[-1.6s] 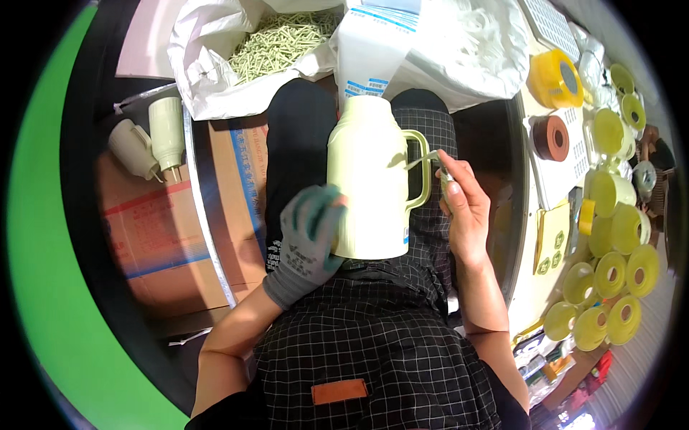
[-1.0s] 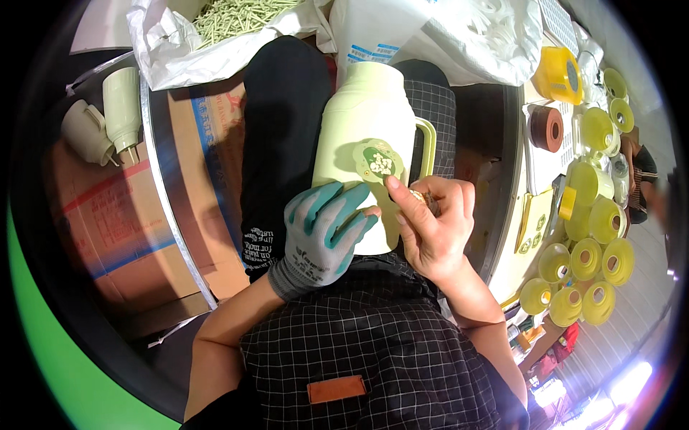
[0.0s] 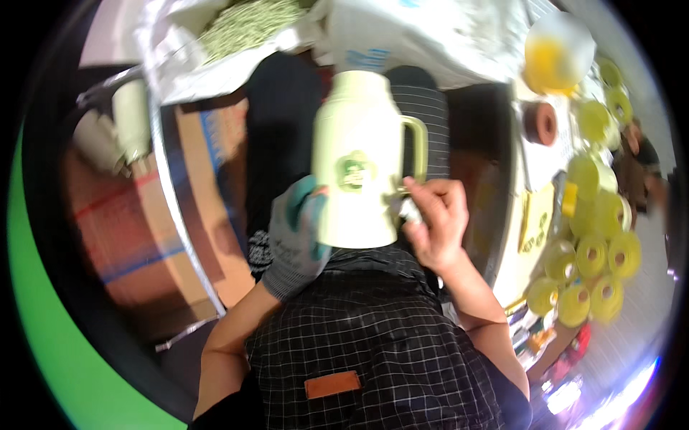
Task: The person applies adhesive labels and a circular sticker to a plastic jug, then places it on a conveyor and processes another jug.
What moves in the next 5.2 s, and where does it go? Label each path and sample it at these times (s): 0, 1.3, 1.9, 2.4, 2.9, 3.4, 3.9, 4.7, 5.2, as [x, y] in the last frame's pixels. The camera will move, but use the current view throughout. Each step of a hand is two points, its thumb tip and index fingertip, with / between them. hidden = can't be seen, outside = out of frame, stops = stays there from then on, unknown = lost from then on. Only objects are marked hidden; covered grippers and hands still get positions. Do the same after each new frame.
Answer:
pale green plastic jug: [131, 118] [131, 118] [129, 146] [131, 76] [308, 166] [331, 168] [299, 151] [357, 164] [367, 162]
small knife with wrapped handle: [405, 205] hidden hidden hidden [549, 175] stops
pale green plastic sprue: [141, 171] [141, 171] [126, 180] [104, 195] [281, 167] hidden hidden hidden hidden
left hand: [327, 222]/[324, 186] [217, 132]/[187, 114] [157, 165]/[141, 179] [122, 167]/[81, 167] [236, 177]/[189, 125] [312, 198]/[291, 166] [328, 196]/[284, 151] [384, 222]/[360, 150] [401, 225]/[391, 165]
right hand: [399, 216]/[405, 181] [558, 163]/[575, 162] [433, 180]/[435, 151] [347, 167]/[336, 139] [297, 220]/[327, 128] [290, 192]/[311, 133] [280, 162]/[311, 108] [422, 119]/[424, 94] [479, 7]/outside

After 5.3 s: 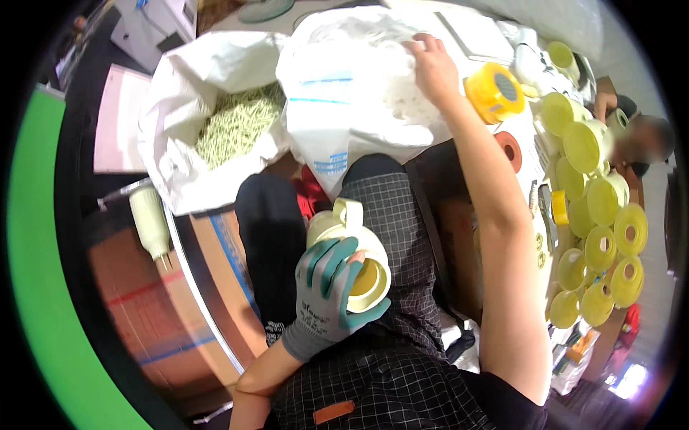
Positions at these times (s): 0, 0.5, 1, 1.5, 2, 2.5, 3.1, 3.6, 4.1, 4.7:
pale green plastic jug: [347, 256] [361, 260] [343, 252] [325, 251] [328, 239] [335, 250] [341, 247] [341, 247] [351, 270] [346, 248]
small blue barcode label: hidden hidden hidden hidden hidden hidden hidden hidden [341, 244] [296, 240]
translucent white plastic ring: hidden [383, 58] [339, 212] [339, 228] [338, 242] [337, 255] hidden hidden hidden hidden
left hand: [380, 296]/[361, 253] [379, 291]/[340, 235] [334, 251]/[322, 226] [319, 267]/[309, 254] [335, 264]/[325, 229] [317, 258]/[317, 242] [305, 158]/[302, 147] [333, 171]/[325, 157] [338, 254]/[333, 244] [280, 250]/[277, 235]
right hand: [421, 58]/[405, 43] [385, 58]/[389, 55] [341, 249]/[352, 234] [342, 293]/[337, 259] [333, 281]/[340, 259] [344, 289]/[348, 273] [368, 182]/[379, 148] [343, 174]/[338, 170] [404, 275]/[395, 259] [381, 314]/[400, 260]

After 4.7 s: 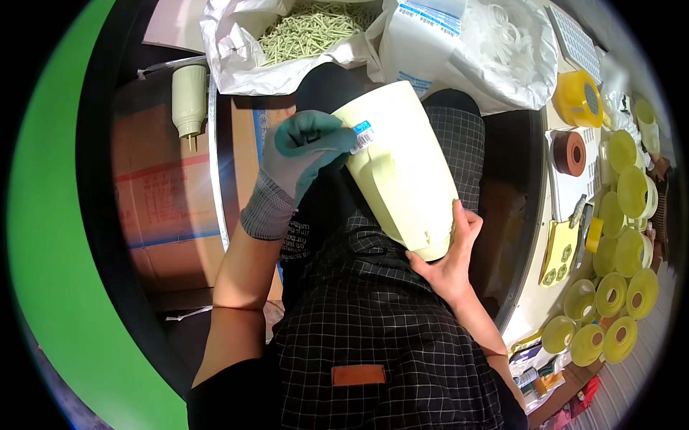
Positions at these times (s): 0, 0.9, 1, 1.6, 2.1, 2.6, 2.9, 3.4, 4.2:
pale green plastic jug: [401, 170] [394, 203] [387, 198] [387, 162] [387, 162] [387, 162] [387, 162] [391, 174] [399, 178]
small knife with wrapped handle: [578, 210] [578, 210] [578, 210] [574, 198] [576, 156] [596, 161] [595, 159] [434, 178] [438, 185]
small clear brand label: hidden hidden hidden hidden [574, 147] [538, 148] [503, 150] [407, 163] [407, 173]
left hand: [341, 138]/[341, 125] [346, 190]/[345, 180] [354, 184]/[351, 166] [526, 228]/[549, 204] [524, 227]/[549, 201] [526, 231]/[549, 203] [511, 250]/[520, 229] [394, 219]/[396, 205] [406, 237]/[406, 220]
right hand: [410, 253]/[455, 199] [423, 136]/[431, 111] [412, 126]/[419, 103] [571, 200]/[579, 195] [574, 154]/[575, 149] [593, 160]/[593, 148] [590, 164]/[594, 145] [431, 191]/[420, 165] [427, 194]/[416, 169]

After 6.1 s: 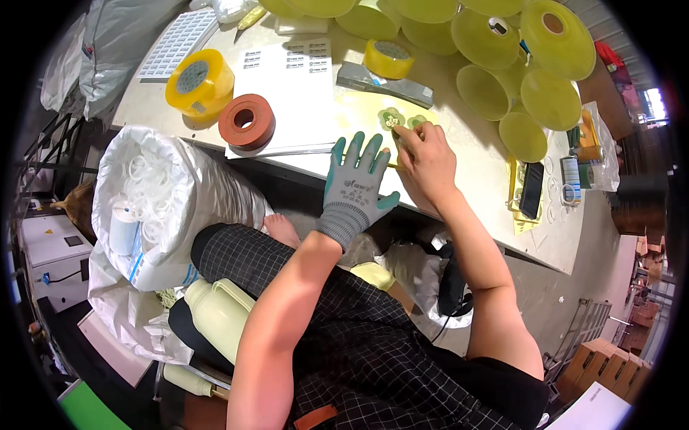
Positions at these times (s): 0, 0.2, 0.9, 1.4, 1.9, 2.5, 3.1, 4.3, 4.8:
pale green plastic jug: [226, 320] [226, 320] [226, 320] [230, 334] [246, 319] [248, 313] [230, 327] hidden hidden
small knife with wrapped handle: [401, 143] [399, 147] [391, 114] [236, 299] [248, 336] [256, 332] [270, 344] hidden hidden
green flower-shaped sticker: [403, 141] [401, 142] [374, 94] [283, 235] [232, 334] [242, 324] [214, 343] hidden hidden
left hand: [392, 190]/[381, 145] [393, 192]/[384, 146] [401, 225]/[384, 194] [281, 362]/[239, 355] [292, 352]/[259, 345] [289, 345]/[251, 335] [253, 364]/[221, 367] [209, 368]/[201, 374] [206, 381]/[197, 403]
right hand: [402, 145]/[400, 131] [403, 152]/[399, 136] [401, 131]/[390, 108] [246, 302]/[220, 299] [263, 334]/[232, 348] [272, 334]/[241, 340] [273, 347]/[241, 337] [290, 152]/[277, 123] [254, 270]/[245, 245]

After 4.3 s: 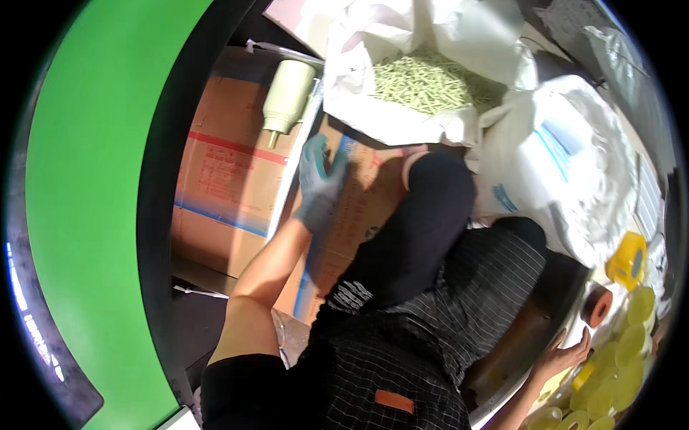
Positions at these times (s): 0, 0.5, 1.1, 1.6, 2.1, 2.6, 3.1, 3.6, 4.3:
pale green plastic jug: [289, 96] [266, 89] [354, 111] [488, 300] [475, 275] [482, 144] [482, 291] [479, 284] [484, 269]
translucent white plastic ring: hidden hidden hidden hidden hidden hidden hidden [582, 190] [466, 263]
pale green plastic sprue: [273, 139] hidden hidden [469, 300] [462, 311] hidden hidden hidden hidden
left hand: [341, 156]/[326, 138] [282, 115]/[246, 99] [319, 173]/[312, 138] [472, 272]/[480, 233] [458, 312]/[472, 287] [473, 183]/[451, 116] [467, 317]/[495, 284] [461, 312]/[485, 261] [446, 292]/[455, 272]
right hand: [569, 328]/[588, 328] [504, 288]/[525, 283] [460, 278]/[501, 234] [444, 329]/[461, 308] [451, 287]/[499, 262] [453, 169]/[500, 120] [558, 226]/[556, 223] [585, 186]/[583, 177] [456, 306]/[469, 302]

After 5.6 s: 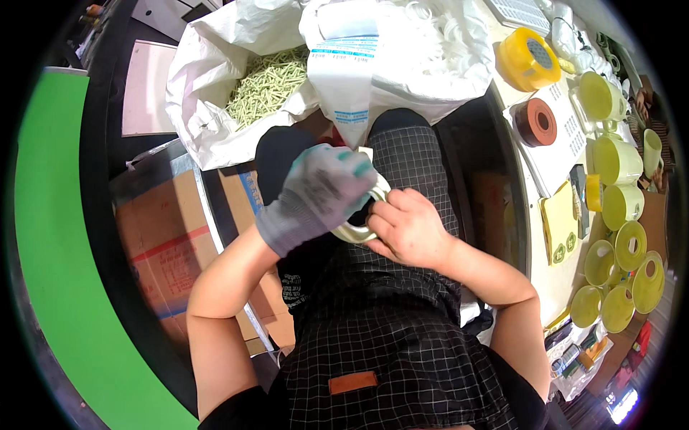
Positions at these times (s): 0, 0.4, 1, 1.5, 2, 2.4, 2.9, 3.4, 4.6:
pale green plastic jug: [358, 202] [352, 211] [352, 211] [352, 211] [352, 211] [345, 208] [336, 209] [340, 205] [402, 187]
small blue barcode label: hidden hidden hidden hidden [336, 170] [349, 211] [288, 194] [273, 182] hidden
left hand: [361, 191]/[366, 174] [324, 125]/[329, 111] [322, 145]/[317, 137] [328, 141]/[325, 127] [331, 179]/[322, 173] [341, 221]/[330, 213] [277, 201]/[274, 193] [256, 212]/[244, 189] [487, 212]/[502, 190]
right hand: [372, 244]/[379, 228] [396, 199]/[411, 167] [348, 135]/[342, 122] [354, 133]/[347, 118] [399, 166]/[406, 148] [392, 276]/[414, 208] [388, 273]/[403, 224] [391, 273]/[401, 211] [576, 192]/[580, 186]

